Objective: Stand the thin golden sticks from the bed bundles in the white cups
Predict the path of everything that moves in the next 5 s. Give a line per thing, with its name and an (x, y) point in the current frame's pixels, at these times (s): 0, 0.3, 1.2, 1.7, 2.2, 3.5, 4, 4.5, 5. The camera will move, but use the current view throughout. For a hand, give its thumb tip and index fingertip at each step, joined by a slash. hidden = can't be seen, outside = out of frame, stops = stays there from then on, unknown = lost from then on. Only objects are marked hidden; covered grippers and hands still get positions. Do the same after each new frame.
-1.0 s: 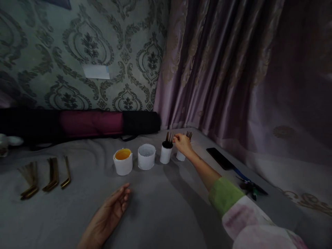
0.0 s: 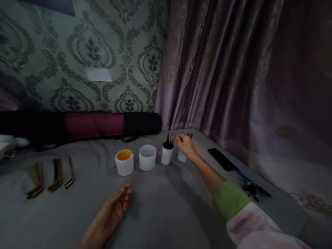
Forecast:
left hand: (127, 192)/(130, 185) (126, 191)/(129, 185) (121, 188)/(126, 185) (123, 188)/(127, 185) (114, 183)/(115, 182) (67, 185)/(71, 181) (67, 184)/(71, 180) stops
right hand: (178, 137)/(175, 139) (179, 138)/(176, 139) (152, 169)/(152, 173) (146, 172)/(146, 177) (148, 172)/(147, 178) stops

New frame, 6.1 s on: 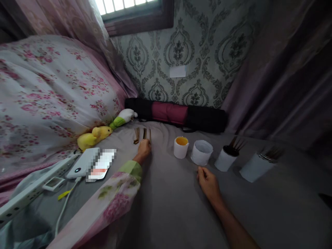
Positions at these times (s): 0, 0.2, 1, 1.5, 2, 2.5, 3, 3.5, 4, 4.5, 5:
thin golden stick: hidden hidden hidden hidden (151, 136) (154, 139) (156, 141) (158, 144) (163, 149) (166, 153) (166, 150)
left hand: (149, 144)/(150, 144) (149, 144)/(150, 144) (149, 143)/(150, 144) (150, 143)/(151, 143) (153, 143)/(154, 143) (156, 142)/(157, 142) (160, 148)/(160, 146) (163, 152)/(164, 150) (169, 158)/(170, 155) (175, 163)/(175, 159) (175, 162)/(176, 159)

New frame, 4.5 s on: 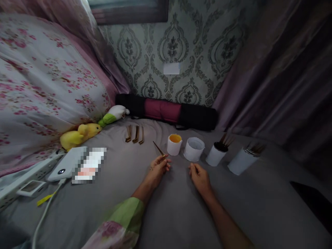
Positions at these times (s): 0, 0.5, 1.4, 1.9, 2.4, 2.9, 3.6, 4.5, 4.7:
thin golden stick: (159, 150) (159, 147) (169, 143) (177, 146) (186, 153) (189, 156) (195, 161) (197, 162) (198, 162)
left hand: (168, 160)/(168, 156) (168, 159)/(169, 156) (169, 164)/(172, 158) (169, 167)/(174, 160) (169, 170)/(177, 164) (171, 172)/(179, 166) (174, 173)/(180, 168) (174, 169)/(179, 165) (176, 169)/(179, 166)
right hand: (191, 164)/(189, 170) (192, 164)/(189, 170) (192, 165)/(188, 170) (192, 165)/(188, 169) (191, 165)/(187, 165) (190, 166)/(186, 164) (189, 165)/(186, 162) (192, 164)/(188, 163) (194, 163)/(190, 163)

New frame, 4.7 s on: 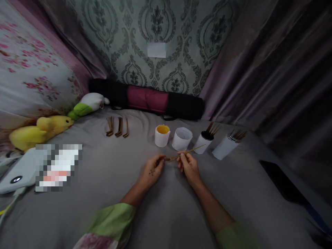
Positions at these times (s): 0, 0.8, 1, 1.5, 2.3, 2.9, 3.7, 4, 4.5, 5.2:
thin golden stick: (186, 152) (188, 152) (187, 152) (186, 153) (185, 155) (183, 157) (184, 158) (184, 159) (186, 158) (213, 148)
left hand: (164, 160)/(167, 157) (167, 163)/(170, 160) (167, 162)/(170, 161) (168, 163)/(170, 162) (168, 163)/(170, 162) (168, 163)/(169, 163) (168, 164)/(169, 163) (168, 164)/(169, 163) (168, 164)/(170, 164) (164, 163)/(167, 160)
right hand: (182, 153)/(178, 154) (182, 154)/(179, 155) (182, 154)/(178, 155) (181, 155)/(176, 156) (189, 152)/(184, 153) (198, 150)/(192, 151) (205, 150)/(200, 151) (206, 151)/(200, 153) (208, 151)/(202, 153) (243, 140)/(235, 143)

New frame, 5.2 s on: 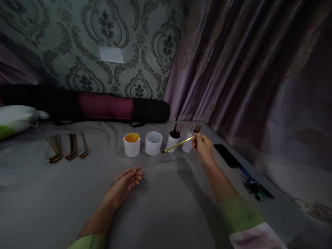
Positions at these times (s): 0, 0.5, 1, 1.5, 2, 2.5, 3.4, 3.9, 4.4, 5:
thin golden stick: (179, 144) (188, 130) (189, 127) (187, 128) (183, 132) stops
right hand: (198, 132)/(194, 136) (210, 118)/(205, 122) (212, 114)/(206, 117) (204, 115)/(199, 118) (197, 118)/(192, 120) (191, 121)/(187, 124) (187, 125)/(183, 128) stops

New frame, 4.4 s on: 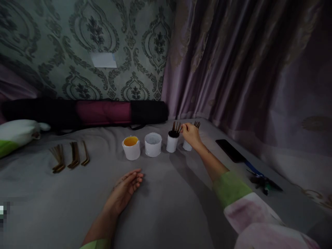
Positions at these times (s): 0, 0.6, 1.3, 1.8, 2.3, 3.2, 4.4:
left hand: (138, 174)/(141, 170) (138, 175)/(141, 170) (138, 174)/(140, 170) (137, 173)/(139, 169) (135, 172)/(137, 169) (135, 172)/(137, 169) (112, 163)/(110, 166)
right hand: (184, 125)/(180, 127) (185, 124)/(182, 127) (187, 122)/(183, 125) (185, 127)/(181, 129) (170, 142)/(168, 145) (148, 159)/(148, 164) (149, 160)/(148, 166)

